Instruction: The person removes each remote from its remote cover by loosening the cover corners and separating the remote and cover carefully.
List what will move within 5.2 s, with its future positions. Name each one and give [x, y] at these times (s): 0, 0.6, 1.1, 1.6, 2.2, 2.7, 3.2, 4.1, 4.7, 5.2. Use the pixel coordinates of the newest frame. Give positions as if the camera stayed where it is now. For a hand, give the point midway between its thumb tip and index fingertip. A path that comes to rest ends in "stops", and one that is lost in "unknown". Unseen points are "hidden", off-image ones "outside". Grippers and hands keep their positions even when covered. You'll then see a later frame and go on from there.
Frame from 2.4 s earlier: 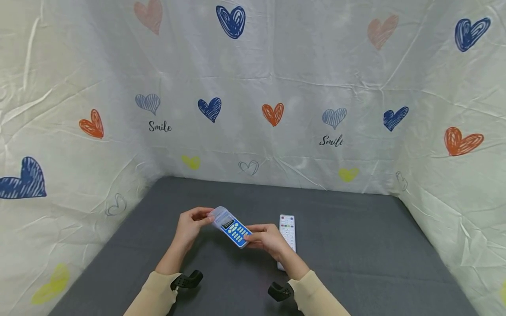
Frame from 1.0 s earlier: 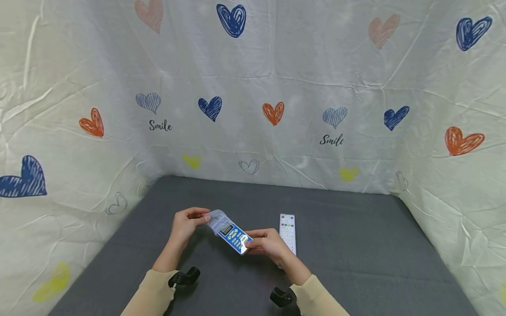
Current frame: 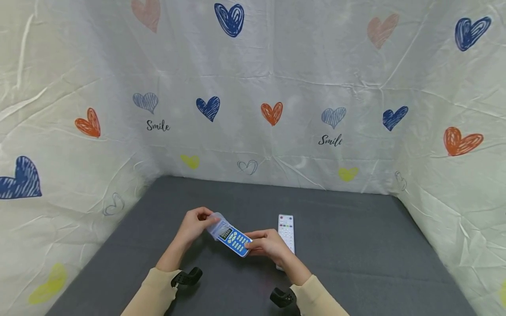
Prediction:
blue remote control: [235, 241] [233, 240] [232, 237] [232, 237] [232, 237] [233, 237] [236, 238] [241, 234] [244, 229] [244, 229]
short translucent remote cover: [217, 226] [214, 225] [211, 222] [210, 221] [209, 221] [208, 221] [210, 221] [202, 223] [205, 222] [210, 230]
left hand: [204, 215] [199, 213] [197, 211] [195, 211] [193, 210] [192, 210] [191, 209] [184, 208] [191, 209] [199, 213]

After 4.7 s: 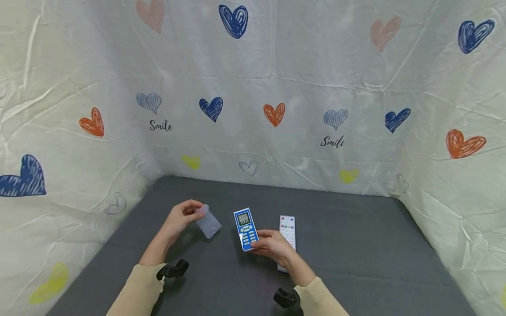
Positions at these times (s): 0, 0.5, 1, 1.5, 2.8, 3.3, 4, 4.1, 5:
left hand: [193, 208] [201, 213] [207, 208] [206, 209] [204, 212] [205, 207] [245, 204] [251, 208] [266, 235]
right hand: [237, 236] [236, 238] [231, 239] [230, 238] [226, 236] [229, 235] [277, 218] [281, 219] [278, 236]

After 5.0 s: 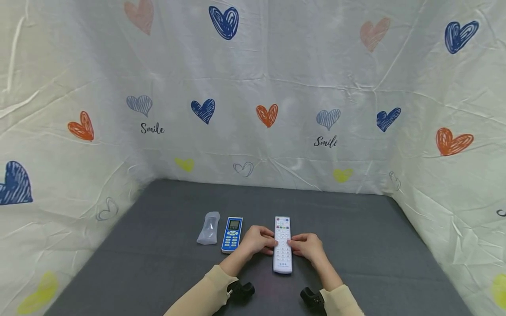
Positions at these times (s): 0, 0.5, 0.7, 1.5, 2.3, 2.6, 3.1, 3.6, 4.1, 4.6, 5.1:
long white remote in clear cover: [282, 244] [282, 243] [282, 241] [285, 225] [286, 221] [288, 226] [285, 233] [284, 238] [285, 242] [284, 245] [284, 246]
left hand: [261, 237] [261, 235] [261, 232] [262, 219] [263, 216] [263, 220] [261, 224] [262, 228] [263, 235] stops
right hand: [274, 238] [273, 237] [273, 235] [276, 222] [280, 219] [284, 220] [278, 225] [276, 231] [276, 234] [275, 236] [275, 238]

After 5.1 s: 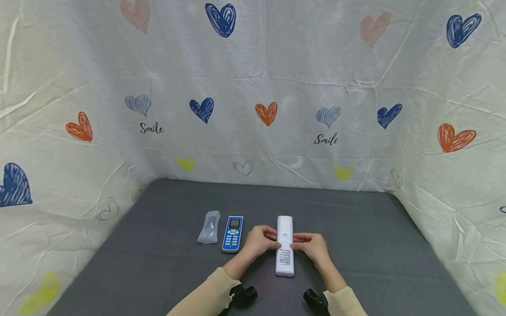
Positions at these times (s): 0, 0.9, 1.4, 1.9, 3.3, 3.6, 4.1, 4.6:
left hand: [263, 237] [263, 227] [264, 216] [265, 217] [268, 209] stops
right hand: [276, 237] [276, 237] [276, 237] [276, 238] [280, 213] stops

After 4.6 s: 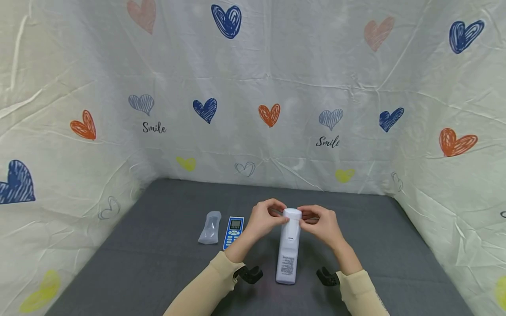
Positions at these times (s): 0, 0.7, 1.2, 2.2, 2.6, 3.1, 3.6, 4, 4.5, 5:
long white remote in clear cover: [289, 245] [288, 245] [288, 246] [288, 250] [288, 249] [289, 249] [287, 251] [288, 248] [291, 233] [291, 234]
left hand: [271, 211] [271, 211] [271, 212] [269, 216] [267, 215] [267, 215] [265, 214] [266, 211] [270, 201] [271, 204]

